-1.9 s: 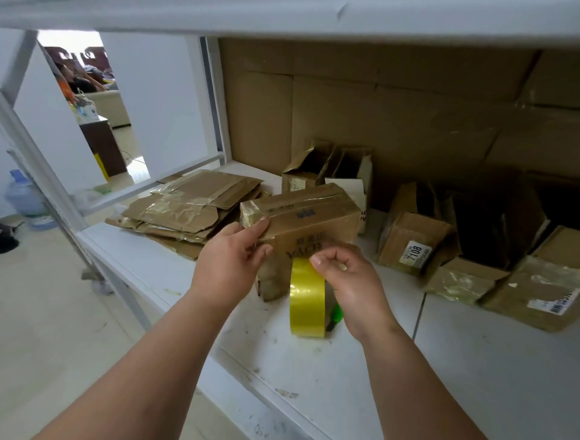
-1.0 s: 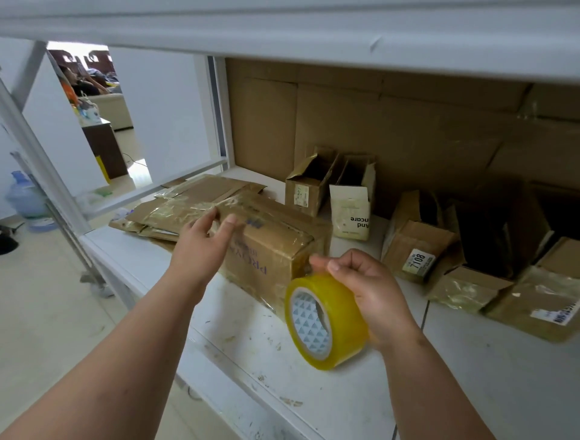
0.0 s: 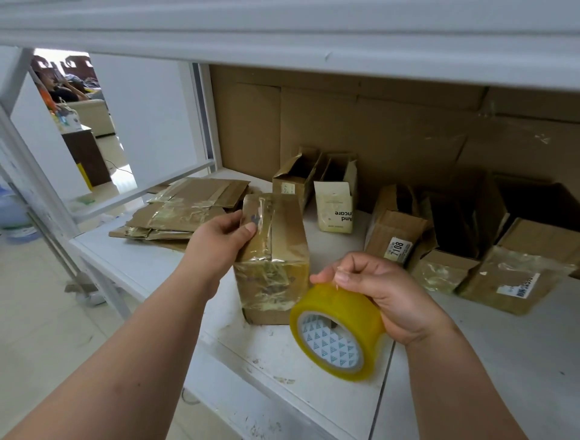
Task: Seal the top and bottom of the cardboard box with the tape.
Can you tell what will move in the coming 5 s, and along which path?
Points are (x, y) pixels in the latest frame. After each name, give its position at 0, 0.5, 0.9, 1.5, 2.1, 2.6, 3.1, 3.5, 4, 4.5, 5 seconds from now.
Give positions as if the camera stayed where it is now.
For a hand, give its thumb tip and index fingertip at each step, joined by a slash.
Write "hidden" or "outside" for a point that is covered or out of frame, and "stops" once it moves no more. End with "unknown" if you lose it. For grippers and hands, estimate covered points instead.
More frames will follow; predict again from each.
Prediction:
yellow tape roll: (337, 331) (335, 338) (347, 355) (324, 322) (356, 308) (377, 282) (364, 298) (358, 302) (341, 310) (326, 313) (314, 315)
left hand: (254, 224)/(247, 212) (338, 265)/(321, 262) (334, 282)/(320, 293) (269, 257)/(263, 281) (211, 231)/(215, 240) (209, 242)/(209, 250) (225, 264)/(223, 273) (246, 264)/(233, 260) (235, 247)/(253, 262) (237, 258)/(231, 260) (233, 261)/(227, 272)
right hand: (330, 280)/(337, 284) (319, 278)/(326, 286) (330, 280)/(323, 293) (364, 363)/(328, 322) (398, 296)/(356, 281) (361, 243)/(362, 248) (341, 257)/(346, 266) (329, 261)/(333, 262) (305, 273)/(313, 278) (281, 274)/(309, 275) (266, 259)/(301, 269)

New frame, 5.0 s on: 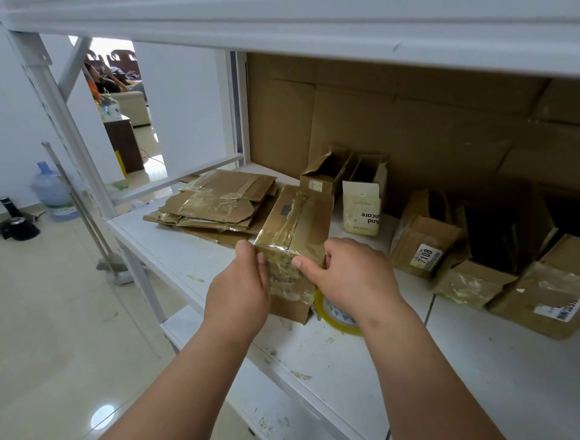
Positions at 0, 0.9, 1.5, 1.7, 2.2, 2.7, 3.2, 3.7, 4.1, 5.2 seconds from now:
small taped cardboard box: (292, 245) (305, 243) (349, 247) (342, 242) (340, 243) (345, 256) (354, 268) (357, 256) stops
yellow tape roll: (337, 314) (347, 321) (339, 334) (330, 321) (312, 316) (309, 338) (307, 337) (305, 332) (304, 334) (305, 337)
green utility knife: (374, 313) (374, 313) (374, 313) (374, 313) (374, 313) (374, 313) (358, 312) (377, 296) (329, 279) (336, 275)
left hand: (260, 253)/(254, 263) (321, 279)/(263, 243) (321, 277)/(300, 233) (315, 267)/(277, 221) (301, 254)/(300, 226) (298, 249)/(296, 220) (301, 265)/(280, 229) (294, 291)/(291, 293) (295, 280)/(301, 290) (295, 284)/(296, 299)
right hand: (292, 253)/(327, 267) (315, 268)/(322, 268) (335, 291)/(335, 273) (335, 300)/(326, 275) (324, 309)/(310, 296) (320, 357)/(307, 328) (378, 323)/(355, 290) (367, 291)/(362, 290) (325, 270)/(310, 252) (340, 268)/(332, 273)

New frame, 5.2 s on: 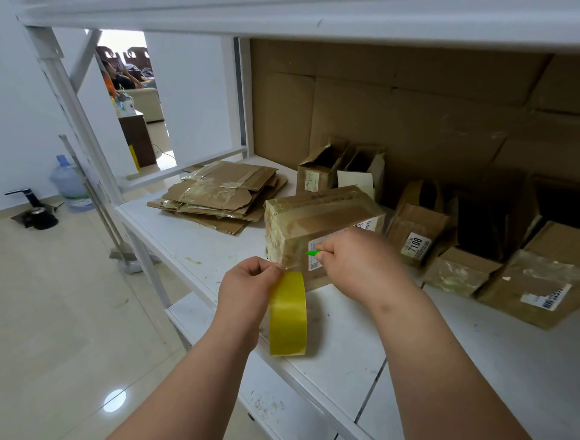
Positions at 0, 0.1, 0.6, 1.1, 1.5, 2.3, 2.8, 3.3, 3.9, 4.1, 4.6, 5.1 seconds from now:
small taped cardboard box: (317, 227) (317, 227) (317, 227) (317, 227) (317, 227) (317, 227) (317, 227) (329, 236) (325, 234) (322, 231) stops
yellow tape roll: (287, 313) (287, 313) (296, 319) (295, 318) (291, 316) (289, 315) (307, 318) (343, 321) (332, 310) (319, 300) (317, 301) (330, 305)
green utility knife: (314, 253) (317, 254) (353, 295) (369, 300) stops
left hand: (281, 264)/(280, 277) (281, 264)/(282, 275) (289, 268)/(291, 276) (291, 270)/(296, 274) (287, 267)/(290, 274) (284, 262)/(288, 263) (291, 236)/(296, 203) (296, 246)/(296, 218) (290, 246)/(299, 215) (281, 246)/(294, 213) (292, 237)/(296, 210) (314, 261)/(309, 258)
right hand: (324, 250)/(317, 255) (326, 252)/(318, 249) (357, 294)/(351, 283) (301, 269)/(291, 268) (310, 268)/(308, 272) (288, 271)/(289, 269) (307, 273)/(304, 274) (335, 276)/(330, 277) (325, 267)/(322, 269) (316, 259)/(313, 260) (312, 260)/(309, 265) (316, 260)/(313, 267)

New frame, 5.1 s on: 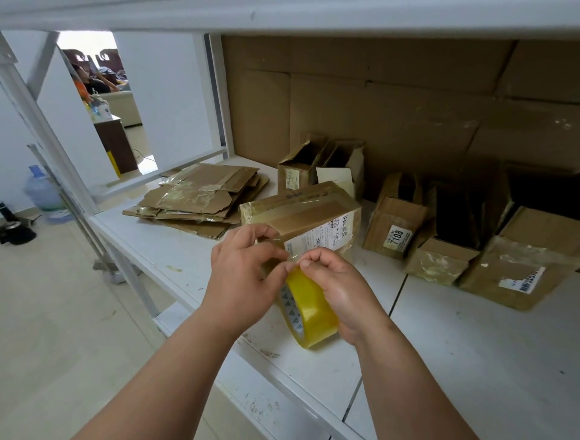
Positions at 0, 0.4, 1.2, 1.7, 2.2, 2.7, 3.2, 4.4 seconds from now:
small taped cardboard box: (304, 225) (304, 225) (304, 225) (306, 243) (290, 239) (285, 237) (277, 232) (441, 340)
yellow tape roll: (308, 307) (319, 315) (359, 309) (393, 351) (394, 332) stops
left hand: (293, 262)/(288, 259) (303, 269)/(299, 270) (340, 275)/(347, 281) (281, 250)/(263, 211) (245, 236)/(236, 200) (246, 227)/(238, 213) (219, 204)/(233, 215) (334, 247)/(373, 259)
right hand: (296, 260)/(292, 268) (305, 269)/(300, 276) (353, 296)/(355, 249) (352, 296)/(362, 279) (334, 229)/(358, 210) (331, 230)/(328, 226) (342, 220)/(339, 203) outside

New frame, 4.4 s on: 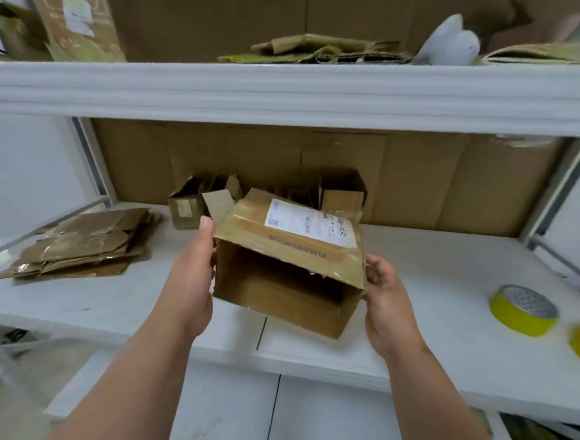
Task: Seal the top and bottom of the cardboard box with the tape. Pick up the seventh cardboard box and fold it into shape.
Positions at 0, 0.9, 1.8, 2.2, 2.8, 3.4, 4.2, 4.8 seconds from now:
small taped cardboard box: (288, 261) (423, 264) (381, 215) (385, 221) stops
cardboard box with white shipping label: (86, 234) (86, 234) (86, 234) (86, 234) (86, 234) (86, 234) (58, 204) (83, 189)
left hand: (210, 213)/(238, 223) (407, 238)/(407, 248) (383, 237)/(379, 221) (365, 260)/(355, 234) (197, 275)/(192, 244) (51, 262)/(50, 241) (28, 216)/(39, 210) (7, 204)/(29, 214)
right hand: (345, 281)/(349, 252) (434, 292)/(445, 285) (386, 256)/(384, 230) (370, 263)/(375, 242) (217, 271)/(219, 245) (88, 259)/(92, 240) (84, 255)/(123, 208) (127, 250)/(160, 230)

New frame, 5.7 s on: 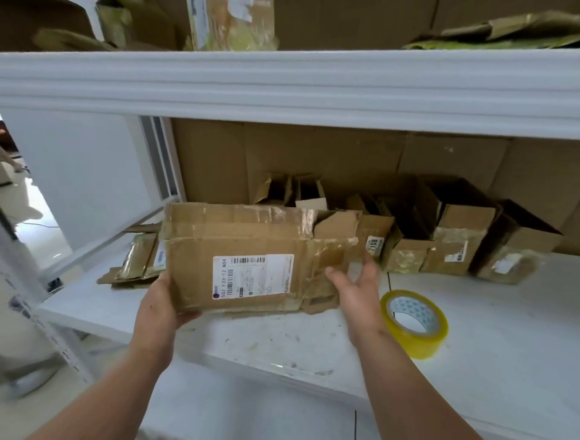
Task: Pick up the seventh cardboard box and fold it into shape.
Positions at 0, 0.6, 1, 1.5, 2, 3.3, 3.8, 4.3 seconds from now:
cardboard box with white shipping label: (267, 259) (264, 277) (279, 283) (282, 280) (284, 282) (283, 288) stops
left hand: (167, 273)/(195, 267) (181, 247)/(173, 224) (186, 250)/(180, 228) (199, 254)/(219, 261) (213, 259)/(193, 218) (218, 245)/(219, 227) (220, 242)/(227, 238) (226, 250)/(230, 239)
right hand: (325, 262)/(360, 244) (323, 259)/(354, 232) (349, 257)/(329, 243) (329, 260)/(320, 252) (316, 267)/(350, 228) (303, 266)/(312, 237) (308, 257)/(320, 234) (316, 256)/(329, 228)

